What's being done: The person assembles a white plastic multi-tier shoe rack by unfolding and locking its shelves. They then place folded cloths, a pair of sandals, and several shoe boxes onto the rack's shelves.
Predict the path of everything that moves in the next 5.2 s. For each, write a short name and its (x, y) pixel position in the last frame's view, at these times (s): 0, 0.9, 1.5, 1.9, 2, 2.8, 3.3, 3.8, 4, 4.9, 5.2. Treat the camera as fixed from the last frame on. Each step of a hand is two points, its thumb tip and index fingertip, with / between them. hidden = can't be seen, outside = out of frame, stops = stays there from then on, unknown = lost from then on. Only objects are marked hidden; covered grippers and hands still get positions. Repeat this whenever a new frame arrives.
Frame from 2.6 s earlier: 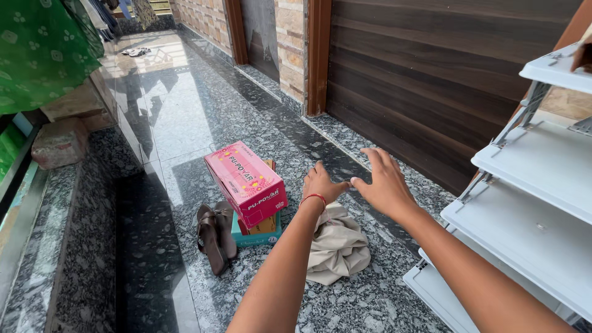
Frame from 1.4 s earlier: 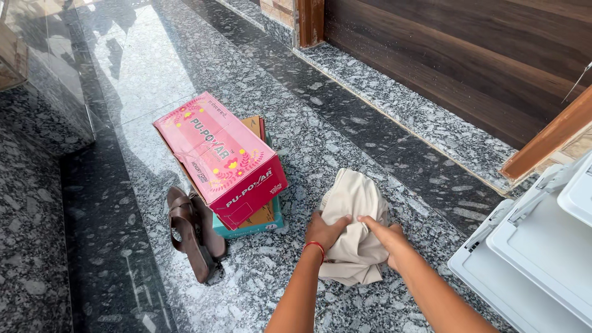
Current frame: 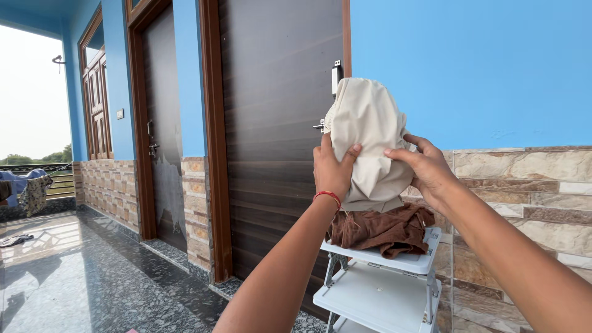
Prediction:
cream cloth: (366, 143) (389, 203) (431, 195) stops
left hand: (360, 146)/(332, 134) (365, 176)/(363, 164) (320, 190)/(332, 158) (190, 244)/(196, 208) (164, 268)/(163, 230) outside outside outside outside outside outside
right hand: (388, 153)/(404, 139) (406, 201)/(428, 183) (341, 200)/(344, 161) (217, 258)/(211, 213) (189, 285)/(185, 236) outside outside outside outside outside outside

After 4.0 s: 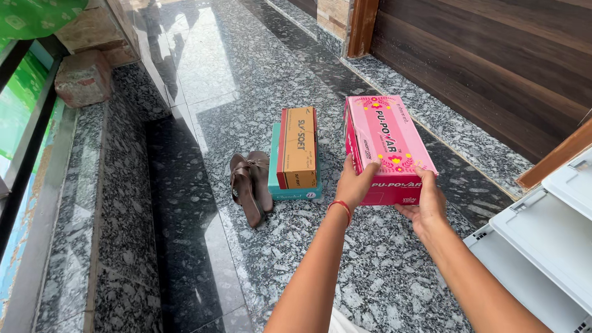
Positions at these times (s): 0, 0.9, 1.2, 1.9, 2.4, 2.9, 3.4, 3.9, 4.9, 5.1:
pink shoe box: (388, 148) (351, 175) (363, 167) stops
brown sandal: (244, 190) (244, 190) (237, 175) (229, 180) (239, 174) (233, 181) (264, 116) outside outside outside
brown sandal: (262, 180) (262, 180) (262, 180) (268, 167) (276, 171) (274, 182) (328, 130) outside outside outside
left hand: (378, 163)/(349, 154) (306, 152)/(302, 148) (268, 188)/(241, 191) (249, 208)/(226, 206) (258, 203)/(237, 200) (264, 199)/(244, 206) (307, 144)/(273, 154) outside/(556, 116) outside outside
right hand: (418, 169)/(410, 176) (332, 139)/(351, 133) (280, 182)/(283, 174) (268, 205)/(270, 187) (277, 212)/(287, 198) (275, 207)/(303, 188) (338, 173)/(367, 134) outside outside outside

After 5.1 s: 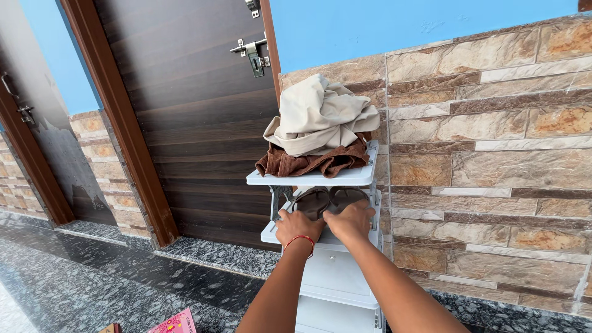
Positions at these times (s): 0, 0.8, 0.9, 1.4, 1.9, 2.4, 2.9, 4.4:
pink shoe box: (175, 325) (175, 325) (175, 325) (175, 325) (175, 325) (180, 329) outside (205, 274)
brown sandal: (312, 203) (284, 201) stops
brown sandal: (350, 201) (317, 206) stops
left hand: (327, 220)/(301, 226) (267, 213)/(256, 206) (248, 212)/(241, 204) (171, 281)/(146, 275) outside outside outside (160, 277)/(146, 280)
right hand: (325, 214)/(363, 205) (276, 211)/(288, 195) (259, 209)/(265, 200) (177, 273)/(177, 250) (187, 324)/(201, 291) outside/(217, 332) outside (215, 260)/(223, 273)

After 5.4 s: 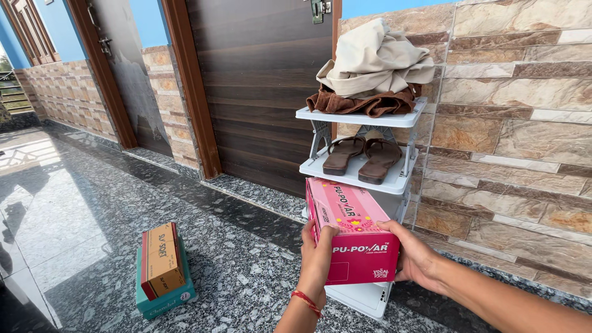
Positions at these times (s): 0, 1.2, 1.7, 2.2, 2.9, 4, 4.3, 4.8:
pink shoe box: (352, 229) (370, 218) (372, 212) stops
tan and red shoe box: (161, 259) (161, 259) (161, 259) (161, 259) (164, 247) (193, 250) (208, 241) (275, 248)
left hand: (333, 228)/(314, 221) (360, 223)/(349, 202) (346, 220)/(323, 196) (313, 214)/(293, 189) (199, 249)/(152, 245) (206, 262)/(163, 260) (217, 258)/(176, 259) (289, 286)/(247, 265)
right hand: (382, 222)/(371, 235) (374, 231)/(395, 211) (362, 218)/(404, 199) (313, 219)/(331, 180) (205, 251)/(216, 215) (222, 248)/(230, 211) (231, 248)/(236, 210) (302, 267)/(282, 226)

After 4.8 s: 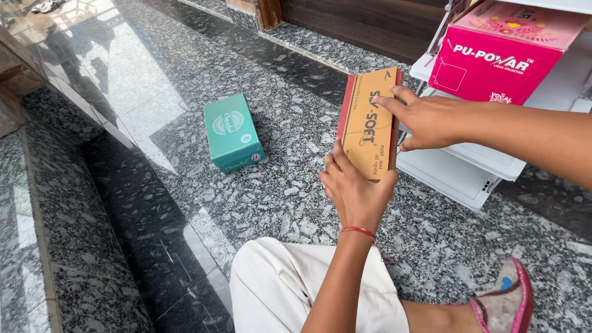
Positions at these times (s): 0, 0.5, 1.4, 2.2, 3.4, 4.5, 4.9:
tan and red shoe box: (371, 125) (402, 164) (465, 150) (474, 132) (436, 128) stops
teal shoe box: (233, 132) (233, 132) (233, 132) (233, 132) (233, 136) (311, 157) (332, 164)
left hand: (389, 172)/(334, 142) (408, 219)/(360, 172) (463, 188)/(420, 133) (502, 140)/(479, 103) (259, 178)/(237, 146) (338, 193)/(339, 187) (332, 193)/(315, 182)
right hand: (404, 151)/(380, 97) (445, 164)/(415, 115) (466, 159)/(440, 121) (492, 154)/(483, 118) (312, 149)/(281, 133) (363, 189)/(377, 167) (373, 192)/(380, 188)

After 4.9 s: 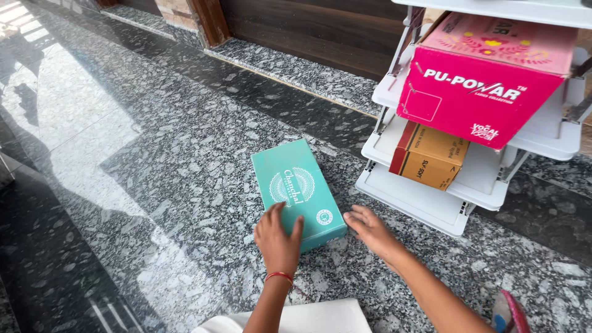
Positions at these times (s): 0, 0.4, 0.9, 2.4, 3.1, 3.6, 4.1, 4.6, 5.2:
teal shoe box: (298, 193) (300, 197) (331, 207) (456, 218) (445, 206) (462, 215) (577, 259) stops
left hand: (302, 222)/(282, 211) (292, 226)/(279, 225) (313, 228)/(295, 228) (418, 221)/(395, 230) (453, 236)/(410, 195) (424, 202)/(411, 179) (529, 125)/(525, 65) unknown
right hand: (347, 215)/(354, 207) (337, 216)/(342, 212) (359, 211)/(352, 216) (493, 243)/(505, 241) (466, 239)/(470, 220) (499, 224)/(492, 216) outside unknown

